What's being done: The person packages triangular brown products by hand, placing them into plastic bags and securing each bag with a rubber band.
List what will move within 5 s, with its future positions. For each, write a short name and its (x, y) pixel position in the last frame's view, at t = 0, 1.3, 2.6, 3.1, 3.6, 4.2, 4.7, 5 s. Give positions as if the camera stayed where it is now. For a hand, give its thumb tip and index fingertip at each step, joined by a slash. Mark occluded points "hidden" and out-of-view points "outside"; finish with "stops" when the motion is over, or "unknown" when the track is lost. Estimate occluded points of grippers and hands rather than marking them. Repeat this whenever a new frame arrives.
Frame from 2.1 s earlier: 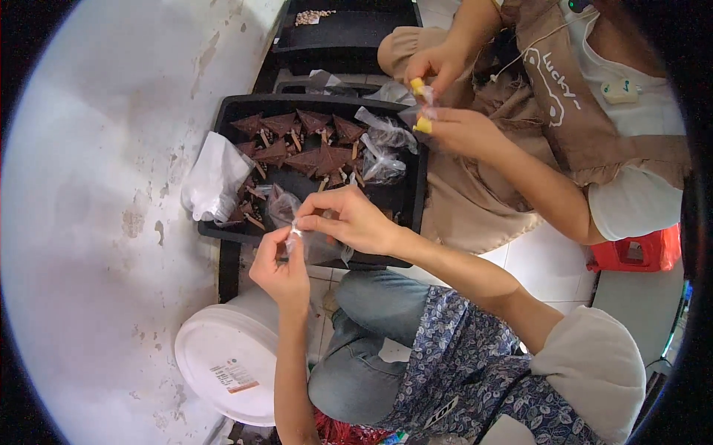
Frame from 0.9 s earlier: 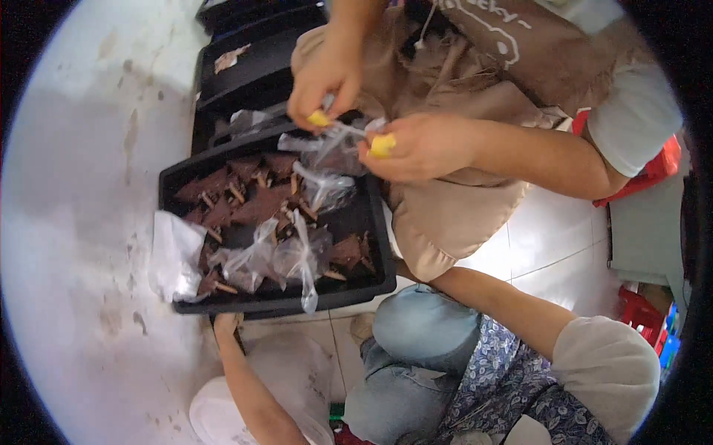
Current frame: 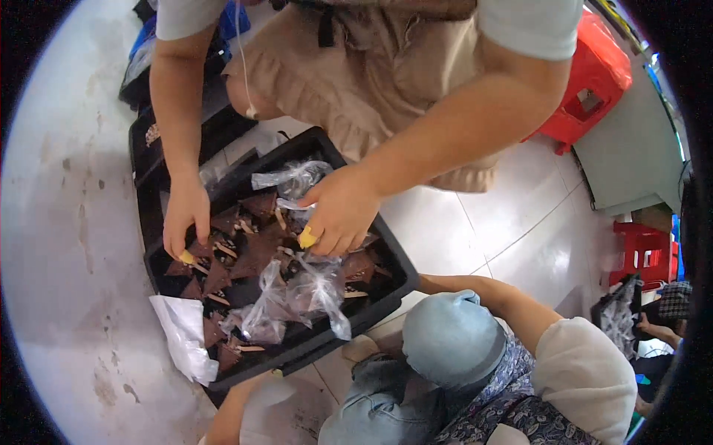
black plastic tray: (276, 258) (312, 271) (312, 261) stops
black plastic tray: (329, 345) (367, 340) (357, 342) stops
stack of plastic bags: (184, 337) (184, 337) (288, 359) (251, 351) (228, 358) stops
clear plastic bag: hidden hidden hidden (269, 370) (266, 389) (323, 323) (280, 336) (259, 347)
left hand: (273, 324)/(271, 320) (314, 399)/(301, 394) (278, 397)/(266, 386) (267, 375)/(243, 334) (256, 408)/(240, 347) (301, 335)/(315, 334) (247, 365)/(273, 337) (249, 359)/(254, 355)
right hand: (361, 255)/(364, 252) (419, 291)/(420, 278) (307, 369)/(307, 359) (275, 357)/(278, 347) (273, 354)/(269, 365) (361, 293)/(370, 290) (301, 332)/(312, 314) (274, 367)/(272, 362)

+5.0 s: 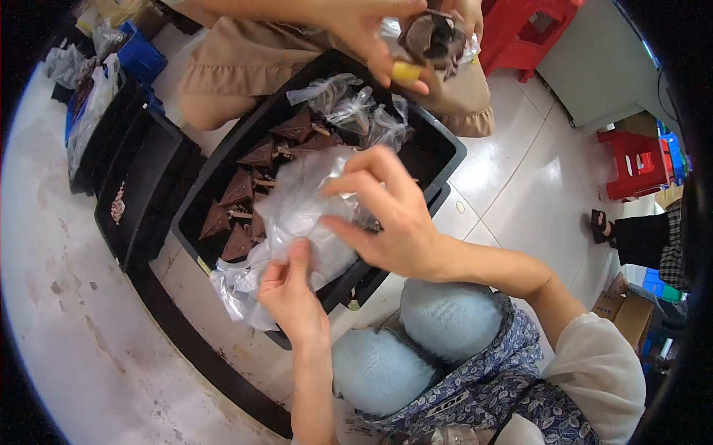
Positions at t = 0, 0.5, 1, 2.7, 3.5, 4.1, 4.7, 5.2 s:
clear plastic bag: (306, 206) (291, 255) (262, 251) hidden (262, 226) (296, 259) (290, 260) (305, 270)
brown triangular product: (292, 169) (292, 169) (254, 182) hidden (216, 239) (268, 249) (285, 269) (298, 274)
left hand: (294, 243)/(298, 240) (226, 292)/(233, 274) (181, 280)/(208, 252) (381, 214)/(367, 210) (102, 271)/(98, 255) (165, 222)/(178, 211) (173, 244)/(151, 225) (174, 262)/(157, 264)
right hand: (333, 218)/(335, 191) (304, 198)/(302, 208) (267, 190)/(250, 171) (501, 183)/(505, 166) (124, 231)/(118, 223) (177, 219)/(162, 214) (202, 256)/(197, 246) (166, 237)/(170, 242)

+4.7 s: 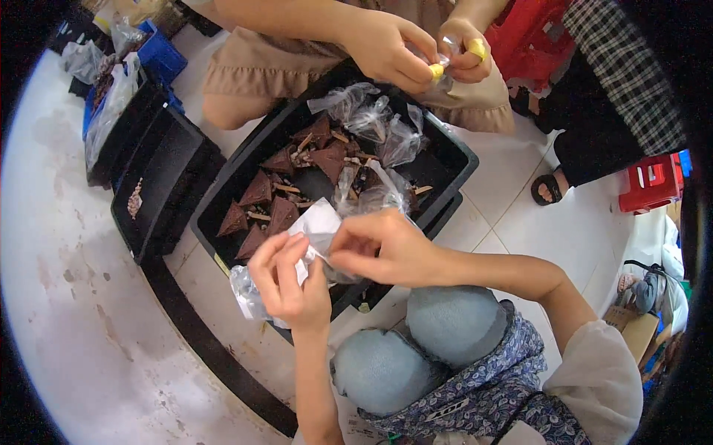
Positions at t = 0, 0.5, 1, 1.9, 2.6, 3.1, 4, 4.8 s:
stack of plastic bags: (295, 245) (295, 245) (295, 245) (313, 276) (348, 288) (346, 243) stops
clear plastic bag: (332, 258) (346, 268) (352, 237) (323, 202) stops
brown triangular product: (340, 267) (348, 271) (350, 245) (323, 206) stops
clear plastic bag: hidden hidden hidden (337, 272) (452, 215) (457, 274) (379, 246) (401, 267)
left hand: (306, 250)/(300, 235) (311, 267)/(307, 270) (315, 283)/(310, 286) (309, 289)/(303, 274) (377, 291)/(372, 280) (429, 269)/(409, 237) (384, 263)/(370, 255) (411, 251)/(403, 250)
right hand: (349, 262)/(341, 253) (319, 247)/(310, 249) (360, 202)/(358, 199) (338, 246)/(341, 240) (471, 199)/(464, 199) (445, 252)/(442, 256) (390, 271)/(390, 263) (414, 245)/(414, 244)

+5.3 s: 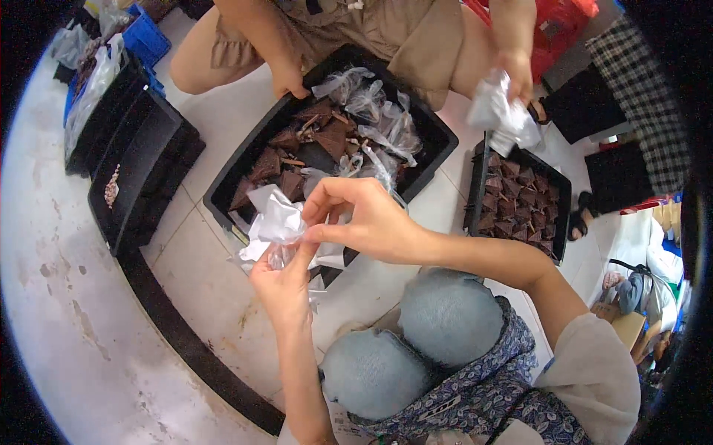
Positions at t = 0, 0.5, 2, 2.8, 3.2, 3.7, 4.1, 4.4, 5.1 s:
clear plastic bag: (295, 250) (312, 251) (290, 226) (310, 228) (326, 219) (337, 211) (342, 242) (333, 233) (316, 219)
brown triangular product: hidden hidden (298, 222) (324, 218) (339, 216) (339, 207) (337, 217) (335, 225) (322, 227)
left hand: (309, 234)/(303, 237) (282, 244)/(284, 238) (264, 233)/(267, 233) (305, 203)/(306, 191) (282, 224)/(281, 204) (336, 228)/(328, 214) (344, 209)/(345, 207) (322, 200)/(336, 207) (309, 219)/(312, 208)
right hand: (311, 235)/(313, 220) (331, 186)/(336, 182) (305, 223)/(311, 195) (332, 204)/(321, 200) (357, 193)/(347, 186) (366, 189)/(359, 183) (350, 207)/(337, 202) (341, 198)/(332, 189) (320, 212)/(324, 216)

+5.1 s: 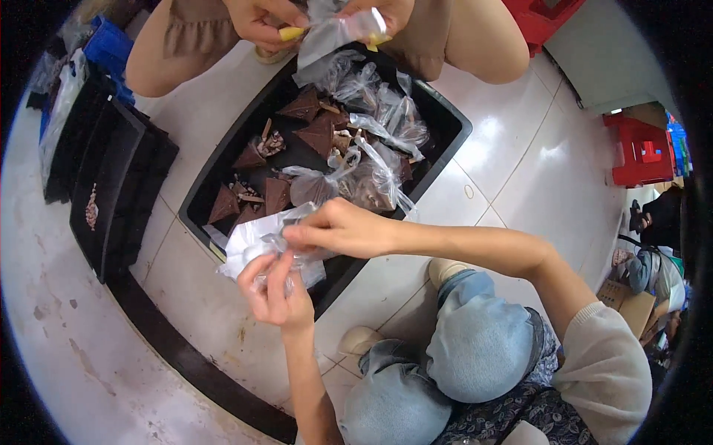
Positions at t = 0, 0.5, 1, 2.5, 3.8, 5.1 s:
clear plastic bag: (301, 245) (324, 216) (321, 137) (259, 144) stops
brown triangular product: (310, 254) (330, 220) (312, 144) (264, 144) stops
clear plastic bag: hidden hidden hidden (297, 269) (273, 269) (302, 234)
brown triangular product: (276, 194) (276, 194) (276, 194) (276, 194) (253, 209) (285, 227)
left hand: (286, 260)/(286, 250) (306, 264)/(308, 253) (326, 183)/(322, 168) (297, 259)/(296, 260) (261, 284)/(264, 269) (261, 261)/(264, 256)
right hand: (299, 250)/(307, 250) (309, 171)/(307, 169) (317, 85)/(322, 82) (289, 262)/(294, 252) (263, 204)/(249, 196) (325, 200)/(327, 196)

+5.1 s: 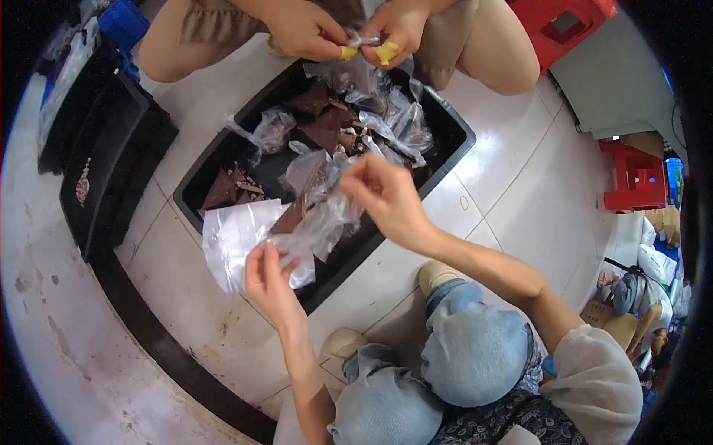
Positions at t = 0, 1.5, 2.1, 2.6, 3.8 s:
clear plastic bag: (315, 222) (412, 184) (420, 191) (359, 179) (374, 209)
brown triangular product: (292, 217) (415, 195) (419, 195) (386, 170) (392, 215)
left hand: (267, 249)/(270, 244) (397, 218)/(407, 191) (386, 225)/(373, 218) (283, 223)/(281, 227) (369, 209)/(357, 180)
right hand: (344, 188)/(347, 184) (435, 163)/(432, 156) (455, 156)/(451, 160) (413, 137)/(397, 137) (374, 191)/(360, 195)

